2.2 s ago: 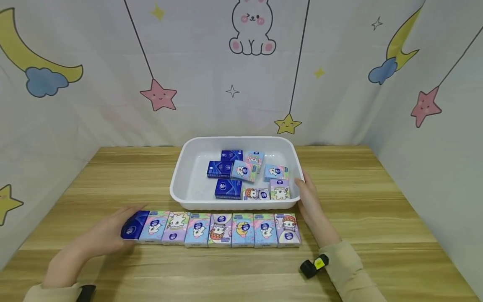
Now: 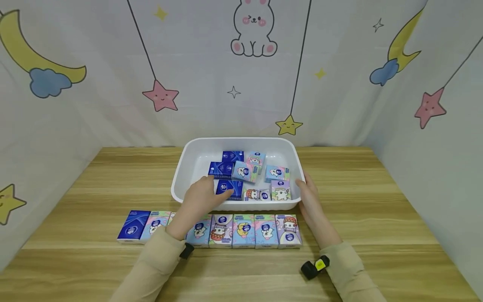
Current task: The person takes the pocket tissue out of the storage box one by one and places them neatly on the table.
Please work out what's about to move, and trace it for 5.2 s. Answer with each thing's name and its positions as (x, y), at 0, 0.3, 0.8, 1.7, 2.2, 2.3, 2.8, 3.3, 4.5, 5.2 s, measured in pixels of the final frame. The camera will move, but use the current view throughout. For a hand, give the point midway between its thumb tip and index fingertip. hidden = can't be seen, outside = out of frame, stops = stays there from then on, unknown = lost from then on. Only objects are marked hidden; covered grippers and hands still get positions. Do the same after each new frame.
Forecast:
dark blue tissue pack: (229, 190) (229, 190) (232, 189) (234, 189) (235, 189) (235, 189) (229, 184) (235, 195) (296, 267) (301, 266)
left hand: (219, 184) (227, 184) (224, 190) (232, 191) (233, 192) (233, 192) (225, 183) (233, 192) (289, 263) (295, 262)

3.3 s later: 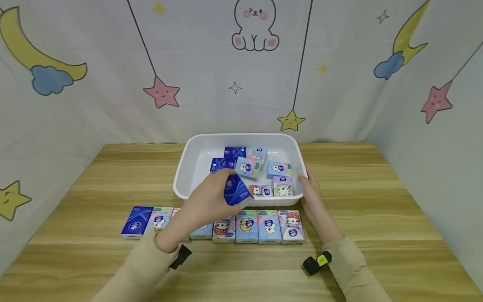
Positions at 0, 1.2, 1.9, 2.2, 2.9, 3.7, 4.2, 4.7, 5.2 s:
dark blue tissue pack: (236, 191) (298, 264) (303, 263) (304, 261) (299, 261) stops
light blue cartoon tissue pack: (248, 168) (248, 168) (248, 168) (248, 168) (248, 168) (252, 169) (253, 169) (257, 170) (268, 221)
left hand: (235, 188) (291, 260) (297, 259) (299, 258) (239, 174) (249, 166) (250, 164) (254, 167) (264, 217)

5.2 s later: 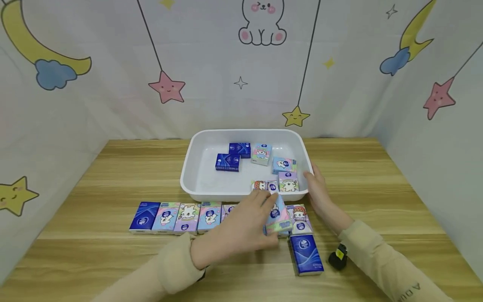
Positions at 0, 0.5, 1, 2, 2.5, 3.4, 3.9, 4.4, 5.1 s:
light blue cartoon tissue pack: (276, 216) (281, 246) (283, 254) stops
lilac tissue pack with red cartoon: (264, 185) (264, 185) (264, 185) (264, 185) (264, 185) (264, 185) (267, 185) (268, 184) (263, 175)
left hand: (273, 212) (278, 242) (279, 250) (280, 251) (274, 223) (263, 181) (264, 183) (261, 185) (257, 176)

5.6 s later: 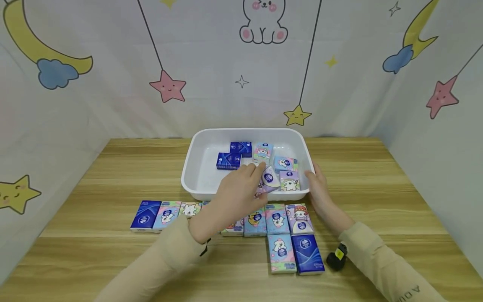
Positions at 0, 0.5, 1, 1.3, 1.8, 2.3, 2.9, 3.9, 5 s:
lilac tissue pack with red cartoon: (265, 182) (255, 233) (258, 252) stops
left hand: (260, 178) (252, 230) (257, 251) (257, 252) (255, 247) (251, 247) (251, 211) (284, 177) (282, 180)

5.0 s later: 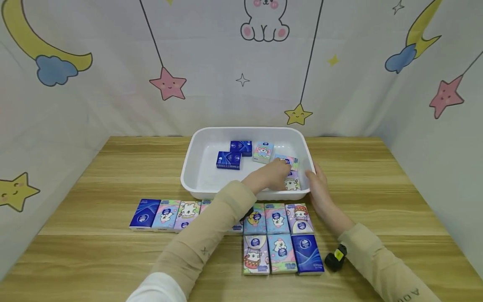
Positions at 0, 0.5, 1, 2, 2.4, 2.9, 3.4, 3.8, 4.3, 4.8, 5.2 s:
pastel tissue pack with white puppy: (291, 180) (284, 171) (270, 174) (235, 227) (229, 243) (229, 253) stops
left hand: (283, 180) (276, 173) (265, 175) (230, 225) (224, 240) (225, 248) (226, 249) (230, 246) (228, 204) (220, 176) (223, 167)

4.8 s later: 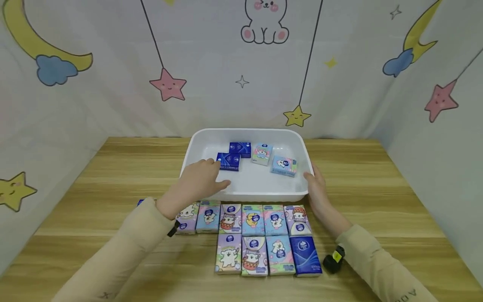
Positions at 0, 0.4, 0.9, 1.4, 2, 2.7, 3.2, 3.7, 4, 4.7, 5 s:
dark blue tissue pack: (228, 161) (228, 161) (231, 163) (232, 162) (233, 167) (221, 171) (205, 214) (203, 240) (202, 247) stops
left hand: (220, 177) (223, 168) (228, 165) (230, 168) (229, 169) (217, 171) (204, 210) (202, 238) (201, 243) stops

